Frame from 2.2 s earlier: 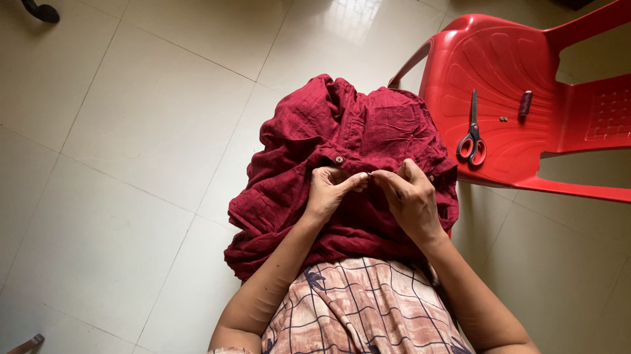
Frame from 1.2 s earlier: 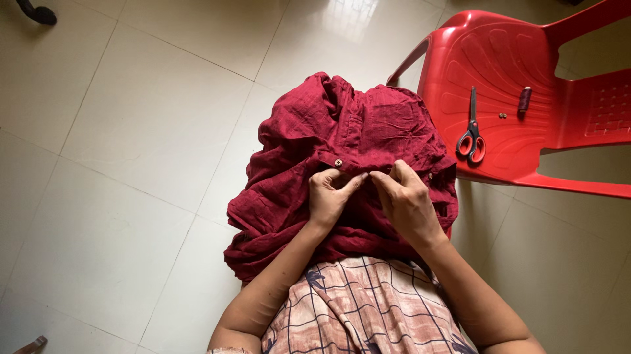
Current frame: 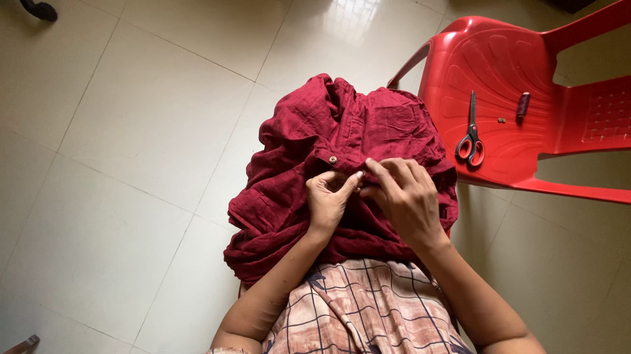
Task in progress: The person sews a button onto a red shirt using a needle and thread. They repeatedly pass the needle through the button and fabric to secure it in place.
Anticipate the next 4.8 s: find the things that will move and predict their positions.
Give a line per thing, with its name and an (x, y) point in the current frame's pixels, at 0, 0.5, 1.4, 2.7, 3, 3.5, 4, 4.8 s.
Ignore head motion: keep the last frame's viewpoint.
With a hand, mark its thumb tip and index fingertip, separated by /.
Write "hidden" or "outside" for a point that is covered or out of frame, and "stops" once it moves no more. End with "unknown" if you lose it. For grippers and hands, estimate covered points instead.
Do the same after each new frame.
sewing needle with thread: hidden hidden hidden hidden (373, 168) hidden hidden (420, 232)
small brown button: (363, 173) (366, 174) (366, 170) (365, 158) (366, 161) (372, 167) (370, 164) (364, 158)
left hand: (359, 174)/(359, 181) (359, 176)/(362, 179) (359, 171)/(363, 176) (358, 159)/(362, 164) (360, 161)/(363, 169) (363, 166)/(368, 167) (362, 165)/(368, 165) (357, 160)/(361, 158)
right hand: (367, 186)/(373, 174) (371, 189)/(362, 187) (397, 183)/(396, 184) (427, 182)/(425, 175) (373, 168)/(377, 162) (383, 191)/(380, 186) (381, 190)/(380, 191) (433, 237)/(430, 214)

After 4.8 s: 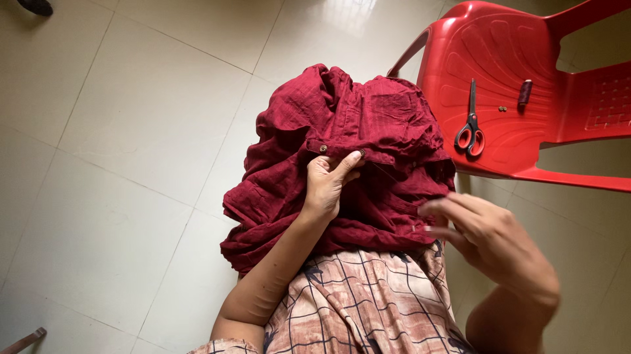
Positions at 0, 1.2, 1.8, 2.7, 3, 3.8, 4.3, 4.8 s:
sewing needle with thread: (418, 228) (449, 215) (375, 175) hidden hidden hidden hidden hidden
small brown button: (362, 153) (355, 149) (369, 157) (372, 157) stops
left hand: (355, 155)/(359, 153) (351, 151)/(351, 161) (362, 159)/(365, 163) (366, 159)/(369, 164) stops
right hand: (431, 233)/(428, 209) (454, 223)/(456, 225) (379, 177)/(369, 179) (382, 170)/(384, 164) stops

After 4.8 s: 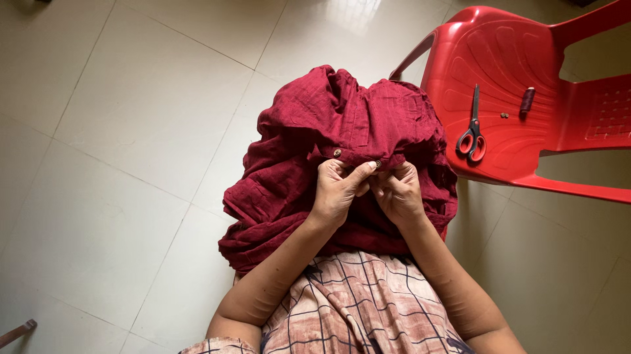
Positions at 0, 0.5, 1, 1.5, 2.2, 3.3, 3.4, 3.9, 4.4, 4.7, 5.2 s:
small brown button: (379, 163) (376, 163) (374, 164) (378, 164) (379, 165) (371, 160) (370, 162) (366, 162) (363, 161) (362, 159) (368, 164)
left hand: (372, 165)/(374, 170) (370, 165)/(372, 168) (368, 165)/(371, 168) (371, 165)/(374, 167) (372, 166)/(375, 169) (366, 162)/(363, 174) (366, 162)/(361, 176) (363, 160)/(356, 173) (360, 159)/(357, 168) (359, 158)/(348, 176) (362, 164)/(362, 171)
right hand: (383, 172)/(383, 166) (385, 168)/(382, 168) (390, 169)/(386, 169) (385, 172)/(383, 168) (384, 169)/(383, 166) (375, 164)/(378, 153) (376, 159)/(378, 156) (426, 163)/(423, 160) outside/(624, 197) (592, 166)/(583, 167) (376, 169)/(381, 155)

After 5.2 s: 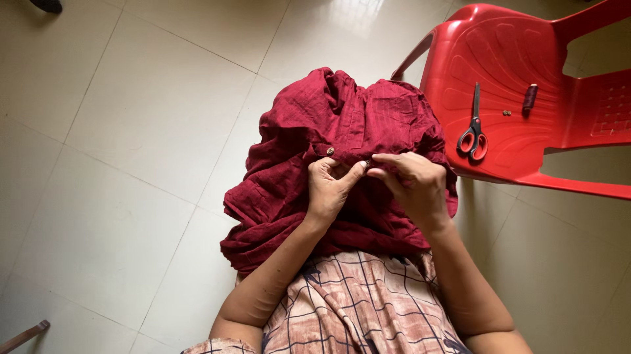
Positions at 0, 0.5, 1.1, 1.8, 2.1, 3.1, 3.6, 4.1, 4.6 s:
right hand: (374, 168)/(379, 154) (374, 168)/(377, 162) (410, 150)/(418, 142) (383, 165)/(377, 159) (379, 167)/(372, 155) (378, 172)/(375, 162) (376, 172)/(374, 163) (372, 173)/(372, 169) (376, 168)/(379, 171)

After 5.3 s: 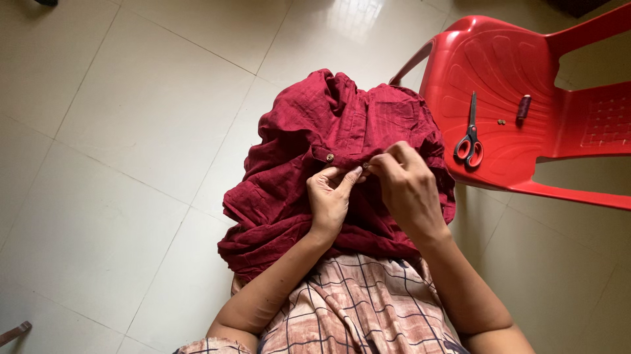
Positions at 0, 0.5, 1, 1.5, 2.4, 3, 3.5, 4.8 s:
right hand: (371, 165)/(376, 162) (374, 179)/(390, 172) (376, 173)/(372, 169) (375, 178)/(368, 176) (374, 188)/(369, 182) (461, 208)/(460, 200) (469, 197)/(485, 190) (374, 201)/(362, 194)

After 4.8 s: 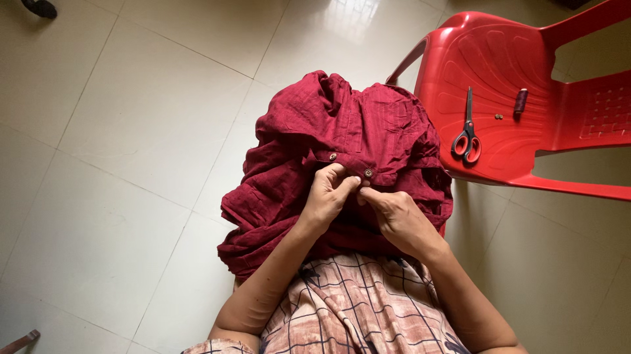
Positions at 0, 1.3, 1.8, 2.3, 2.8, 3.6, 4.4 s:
small brown button: (368, 173) (364, 166) (351, 151) (362, 159) (362, 159) (371, 164) (365, 164)
left hand: (358, 178)/(363, 181) (355, 171)/(353, 173) (344, 156)/(344, 150) (352, 162)/(350, 157) (353, 164)/(351, 161) (362, 164)/(364, 171) (357, 161)/(361, 162)
right hand: (372, 203)/(360, 195) (377, 222)/(365, 218) (584, 204)/(580, 186) (566, 191)/(567, 190) (370, 177)/(388, 186) (375, 165)/(378, 173) (373, 181)/(367, 175)

